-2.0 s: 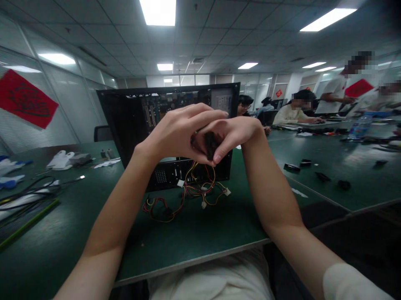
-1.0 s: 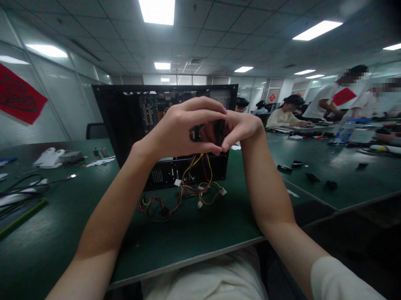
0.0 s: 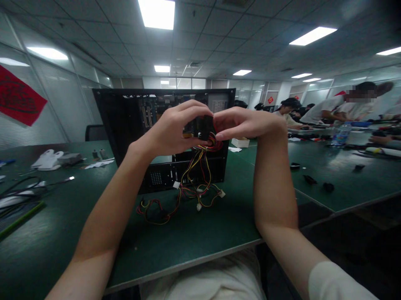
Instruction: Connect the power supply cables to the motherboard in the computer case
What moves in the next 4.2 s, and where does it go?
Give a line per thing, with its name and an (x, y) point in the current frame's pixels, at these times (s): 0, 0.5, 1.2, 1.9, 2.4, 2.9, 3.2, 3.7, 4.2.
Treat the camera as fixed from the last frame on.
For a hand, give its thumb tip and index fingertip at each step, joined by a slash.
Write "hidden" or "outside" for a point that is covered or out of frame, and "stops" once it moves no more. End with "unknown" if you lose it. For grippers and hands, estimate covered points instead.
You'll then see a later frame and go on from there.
multicolored power supply cable bundle with black connector: (204, 148) (202, 149) (201, 147) (198, 144) (186, 148) (180, 164) (185, 170) (187, 172) (194, 156)
left hand: (210, 142)/(215, 121) (207, 140)/(209, 119) (198, 137)/(198, 115) (186, 132)/(189, 114) (166, 139)/(168, 127) (163, 153)/(167, 151) (175, 158)/(179, 152) (173, 158)/(182, 157) (174, 139)/(176, 138)
right hand: (215, 142)/(201, 139) (202, 142)/(191, 137) (191, 137)/(181, 134) unknown

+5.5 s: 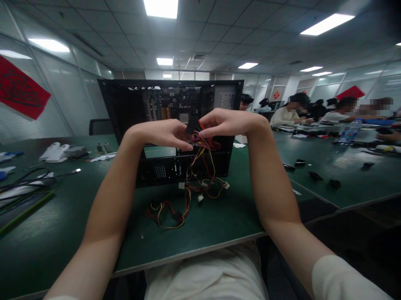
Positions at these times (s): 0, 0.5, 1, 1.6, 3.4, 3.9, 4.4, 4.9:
multicolored power supply cable bundle with black connector: (202, 145) (203, 137) (203, 135) (204, 135) (204, 141) stops
left hand: (192, 150)/(191, 148) (191, 125)/(184, 128) (186, 119)/(185, 109) (191, 114)/(188, 106) (193, 130)/(201, 110) (192, 130)/(199, 111) (197, 134)/(200, 115) (191, 133)/(192, 120)
right hand: (196, 140)/(202, 143) (188, 114)/(193, 127) (187, 104)/(187, 122) (195, 109)/(193, 118) unknown

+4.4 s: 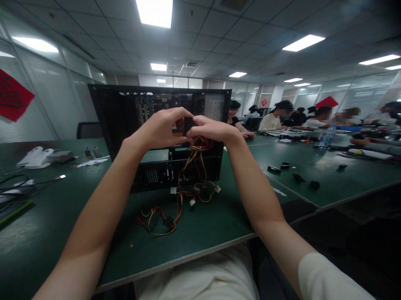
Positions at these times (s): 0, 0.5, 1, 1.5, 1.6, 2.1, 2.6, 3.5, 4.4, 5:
multicolored power supply cable bundle with black connector: (197, 146) (196, 148) (190, 147) (183, 154) (182, 155) (184, 161) stops
left hand: (189, 139)/(192, 122) (184, 138)/(185, 126) (177, 138)/(178, 124) (173, 137)/(174, 136) (173, 140)/(175, 139) (174, 145)/(177, 140) (174, 148)/(175, 147) (171, 148)/(173, 148) stops
right hand: (186, 137)/(187, 134) (175, 135)/(185, 141) (177, 135)/(173, 121) (179, 136)/(175, 134) (179, 139)/(177, 138) (181, 147)/(180, 147) stops

